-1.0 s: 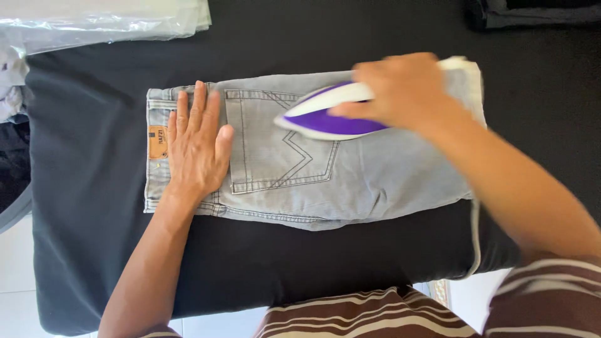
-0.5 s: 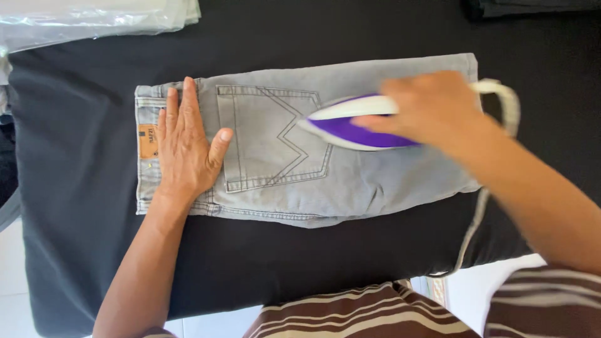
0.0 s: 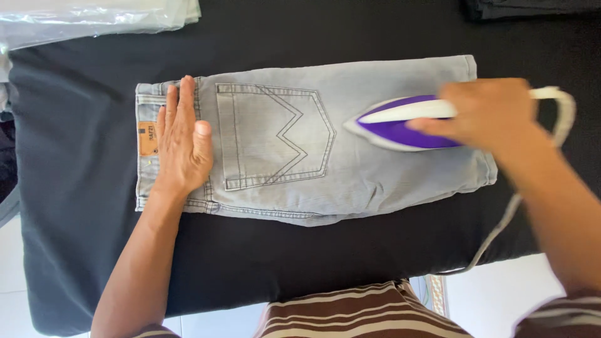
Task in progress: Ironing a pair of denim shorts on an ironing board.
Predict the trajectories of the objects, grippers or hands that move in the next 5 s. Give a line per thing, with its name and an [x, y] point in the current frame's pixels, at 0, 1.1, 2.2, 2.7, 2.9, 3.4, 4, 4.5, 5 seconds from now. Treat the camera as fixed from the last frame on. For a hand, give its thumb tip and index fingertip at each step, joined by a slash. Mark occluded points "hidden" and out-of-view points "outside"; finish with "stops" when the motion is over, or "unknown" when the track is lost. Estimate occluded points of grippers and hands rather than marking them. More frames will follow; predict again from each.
purple and white iron: [424, 122] [438, 134] [401, 151] [308, 164] [412, 147] [549, 110] [583, 113] stops
light grey denim shorts: [312, 143] [312, 143] [312, 143] [312, 143] [312, 143] [312, 143] [308, 123] [300, 127] [300, 129]
left hand: [206, 122]/[185, 81] [240, 138]/[181, 79] [237, 136]/[177, 78] [202, 119]/[180, 77] [207, 119]/[181, 76] [223, 131]/[190, 87] [329, 192]/[326, 184] [345, 185]/[342, 181] [381, 227]/[390, 186]
right hand: [414, 130]/[452, 106] [427, 150]/[467, 122] [395, 173]/[434, 140] [296, 182]/[337, 151] [406, 168]/[443, 138] [542, 107]/[594, 100] [476, 178]/[473, 171] [471, 183]/[468, 174] [562, 101]/outside

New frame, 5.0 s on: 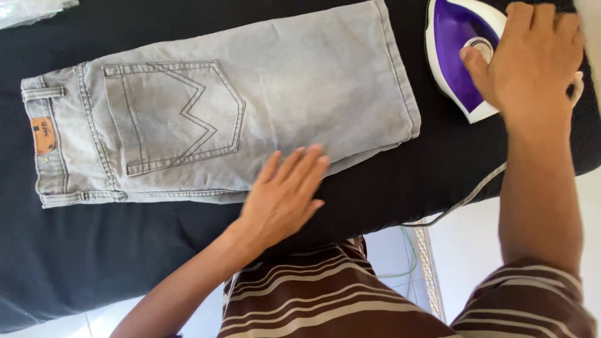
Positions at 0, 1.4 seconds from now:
purple and white iron: [477, 56] [343, 162]
left hand: [319, 202]/[320, 161] [269, 215]/[245, 170]
right hand: [469, 51]/[510, 23] [331, 183]/[365, 150]

